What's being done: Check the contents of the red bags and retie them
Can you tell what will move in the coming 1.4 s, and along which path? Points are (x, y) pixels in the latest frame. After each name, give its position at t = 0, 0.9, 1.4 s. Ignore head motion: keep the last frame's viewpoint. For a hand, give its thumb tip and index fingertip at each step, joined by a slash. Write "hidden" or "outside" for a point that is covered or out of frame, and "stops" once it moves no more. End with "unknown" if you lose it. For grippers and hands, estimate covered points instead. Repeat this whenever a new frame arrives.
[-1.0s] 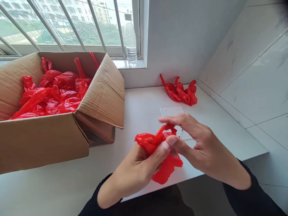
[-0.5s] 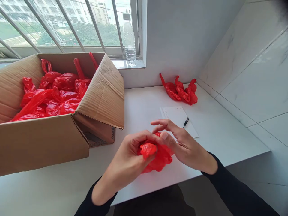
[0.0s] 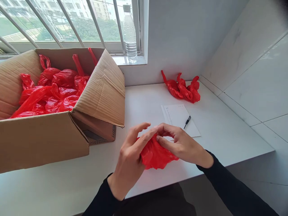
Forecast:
left hand: (147, 142)/(159, 129) (154, 161)/(157, 144) (136, 159)/(139, 141)
right hand: (156, 137)/(152, 138) (160, 147)/(158, 143) (173, 140)/(173, 138)

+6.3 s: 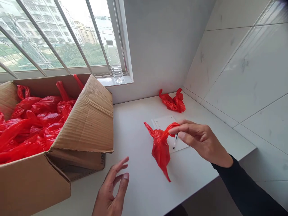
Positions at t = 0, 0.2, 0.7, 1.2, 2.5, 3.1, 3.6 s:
red plastic bag with small packets: (161, 149) (162, 181) (150, 191) (141, 189) (145, 177) (148, 176) (155, 172)
left hand: (128, 174)/(128, 160) (141, 171)/(141, 150) unknown
right hand: (178, 134)/(170, 134) (179, 159)/(169, 162) (158, 182)/(145, 172) (156, 171)/(152, 173) (165, 157)/(163, 155) (171, 148)/(174, 157) (178, 161)/(179, 167)

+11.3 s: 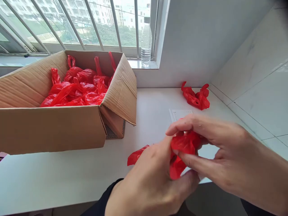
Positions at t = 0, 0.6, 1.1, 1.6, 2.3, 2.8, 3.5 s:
red plastic bag with small packets: (176, 155) (154, 158) (160, 154) (163, 149) (163, 144) (163, 145) (157, 149)
left hand: (189, 170)/(194, 157) (165, 132)/(166, 139) (146, 139)/(160, 134) (155, 139)/(166, 127) (151, 134)/(160, 129) (149, 141)/(155, 147) (156, 158)/(161, 139)
right hand: (181, 152)/(171, 137) (170, 134)/(167, 133) (161, 131)/(153, 132) (167, 126)/(165, 129) (169, 125)/(168, 127) (171, 125)/(171, 128) (163, 149)/(160, 145)

